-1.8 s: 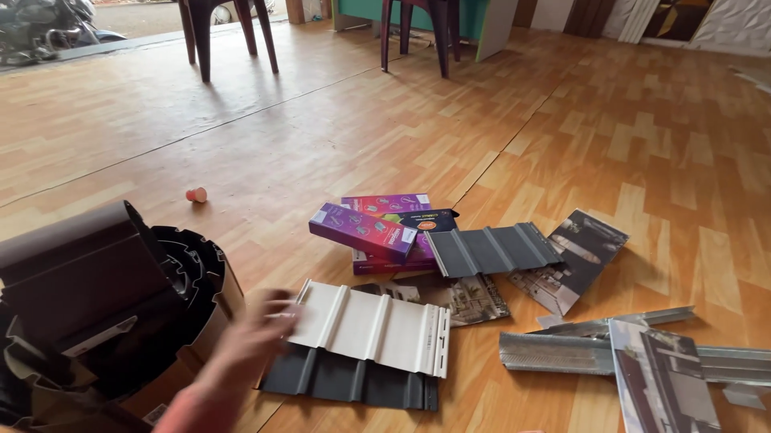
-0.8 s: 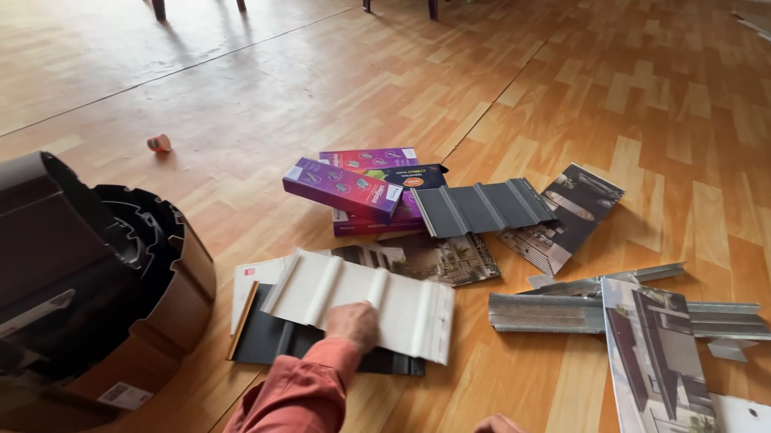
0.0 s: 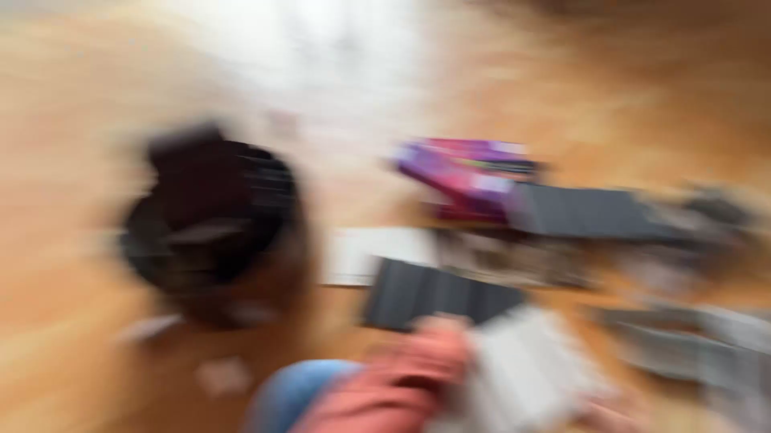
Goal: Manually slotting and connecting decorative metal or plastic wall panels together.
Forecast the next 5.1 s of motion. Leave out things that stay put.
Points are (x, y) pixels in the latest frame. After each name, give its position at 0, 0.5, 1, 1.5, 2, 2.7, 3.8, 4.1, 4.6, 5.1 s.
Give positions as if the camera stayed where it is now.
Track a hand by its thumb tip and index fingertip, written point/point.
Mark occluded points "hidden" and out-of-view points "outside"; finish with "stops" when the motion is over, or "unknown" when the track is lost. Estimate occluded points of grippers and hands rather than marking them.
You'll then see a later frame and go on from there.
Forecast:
white ribbed wall panel: (524, 370) (550, 333) (644, 362) (645, 333) (608, 358) (625, 397) outside outside outside outside
left hand: (523, 344)/(501, 329) (539, 302)/(524, 275) (525, 293)/(529, 278) (554, 307)/(534, 253) (522, 320)/(489, 287) (570, 367)/(560, 362) (569, 419)/(606, 377) (585, 422)/(602, 361) outside/(582, 394) outside/(586, 394)

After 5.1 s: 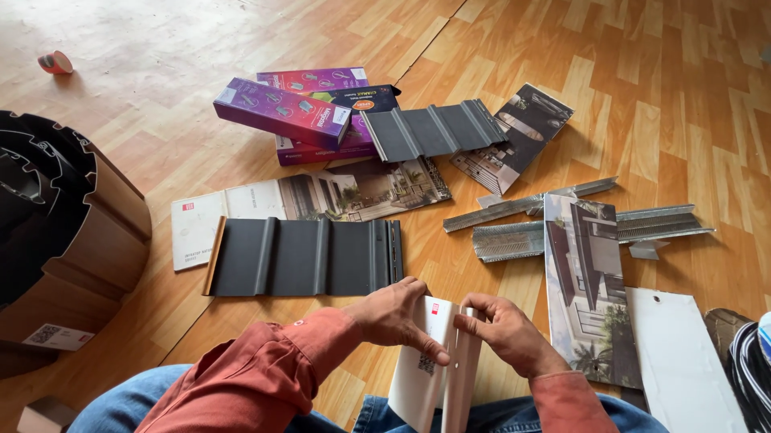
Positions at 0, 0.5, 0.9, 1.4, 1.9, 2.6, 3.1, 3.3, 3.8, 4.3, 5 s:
white ribbed wall panel: (434, 367) (438, 370) (437, 368) (453, 354) (462, 376) (444, 344) (521, 270) (567, 302) (547, 276) (549, 295) (425, 331)
left hand: (441, 365)/(422, 305) (453, 368)/(426, 306) (457, 362)/(427, 310) (431, 319)/(428, 278) (493, 385)/(446, 281) (423, 277)/(423, 265) (346, 213)/(358, 217) (389, 255)/(395, 259) (335, 271)/(384, 227) (382, 291)/(406, 285) (384, 308)/(368, 244)
right hand: (455, 319)/(458, 329) (455, 316)/(457, 322) (462, 317)/(459, 319) (498, 275)/(483, 292) (500, 273)/(488, 289) (528, 273)/(512, 280) (634, 314)/(604, 298) (706, 384)/(662, 330) (579, 313)/(649, 252) (590, 330)/(653, 284) (456, 412)/(488, 277)

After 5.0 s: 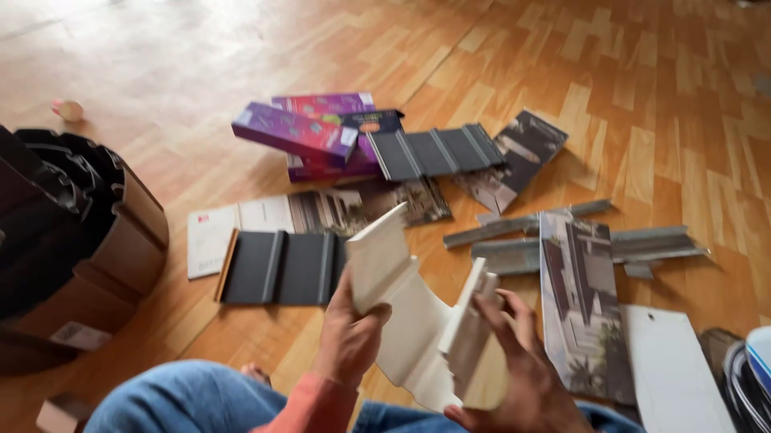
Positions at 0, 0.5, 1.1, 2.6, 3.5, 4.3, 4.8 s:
white ribbed wall panel: (422, 331) (430, 371) (407, 402) (405, 394) (408, 398) (401, 415) (401, 413)
left hand: (384, 309)/(371, 250) (387, 386)/(454, 330) (358, 413)/(420, 350) (401, 382)/(387, 319) outside/(406, 397) (376, 407)/(385, 386) (385, 398)/(378, 400)
right hand: (449, 406)/(480, 281) outside/(455, 333) outside/(431, 363) (409, 336)/(392, 304) (384, 333)/(393, 324) (424, 367)/(412, 353) (437, 402)/(419, 366)

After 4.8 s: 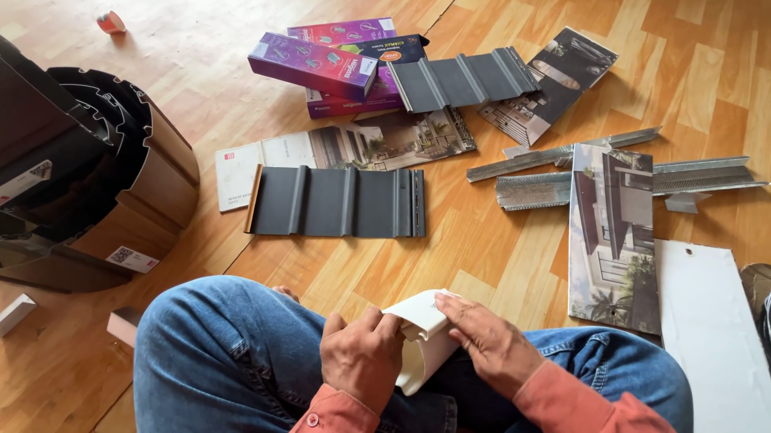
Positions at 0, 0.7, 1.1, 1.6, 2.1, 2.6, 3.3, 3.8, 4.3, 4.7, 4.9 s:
white ribbed wall panel: (419, 340) (429, 343) (429, 346) (430, 345) (429, 309) (451, 290) (491, 274) (525, 287) (507, 277) (491, 279) (476, 263)
left hand: (403, 326)/(396, 327) (419, 334)/(404, 339) (417, 334)/(412, 340) (422, 339)/(421, 329) (428, 330)/(423, 317) (408, 286)/(419, 265) (488, 322)/(458, 239) (481, 317)/(473, 269) (486, 304)/(483, 261) (486, 329)/(451, 250) (488, 308)/(446, 237)
right hand: (455, 332)/(438, 299) (436, 396)/(449, 304) (430, 401)/(445, 297) (434, 392)/(447, 296) (483, 323)/(495, 257) (524, 277)/(519, 245) (524, 236)/(515, 194) (406, 265)/(425, 207) (398, 278)/(405, 222) (568, 241)/(563, 223) (553, 252)/(499, 230)

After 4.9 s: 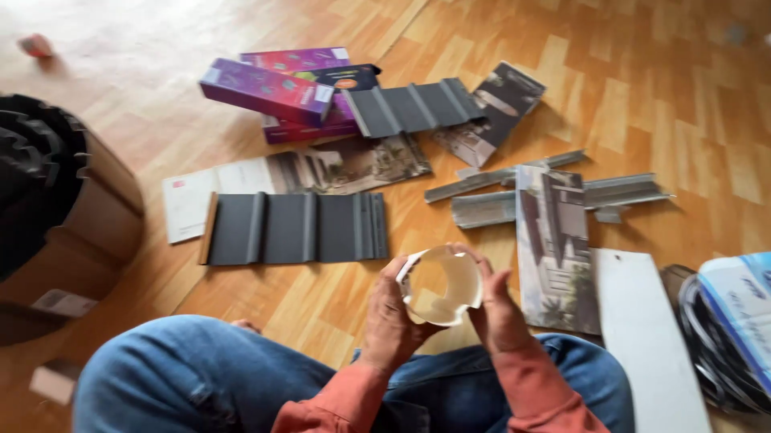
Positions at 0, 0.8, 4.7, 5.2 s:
white ribbed wall panel: (440, 286) (396, 266) outside outside
left hand: (454, 328)/(410, 263) (433, 294)/(377, 254) outside outside
right hand: (507, 272)/(458, 254) (513, 271)/(473, 234) unknown

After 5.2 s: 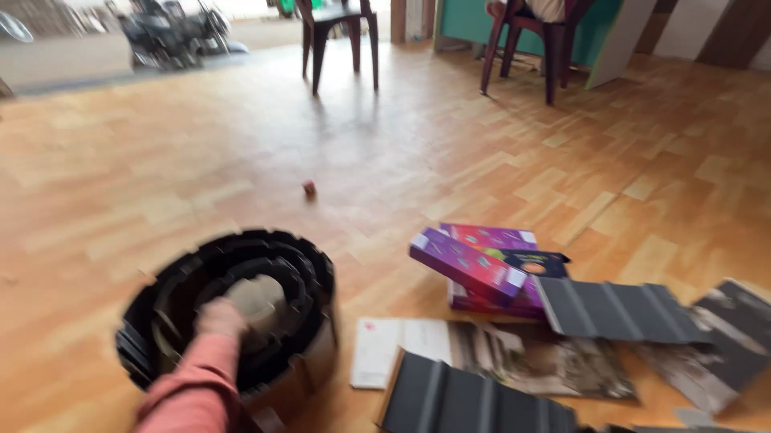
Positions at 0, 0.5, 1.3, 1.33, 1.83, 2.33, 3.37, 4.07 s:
white ribbed wall panel: (253, 303) (239, 316) stops
dark grey ribbed panel with orange edge: (476, 404) (476, 404) (476, 404) (476, 404) (476, 404) (446, 407) (427, 413) (427, 413)
left hand: (224, 313)/(210, 304) outside outside outside outside (382, 365)/(380, 344) outside outside

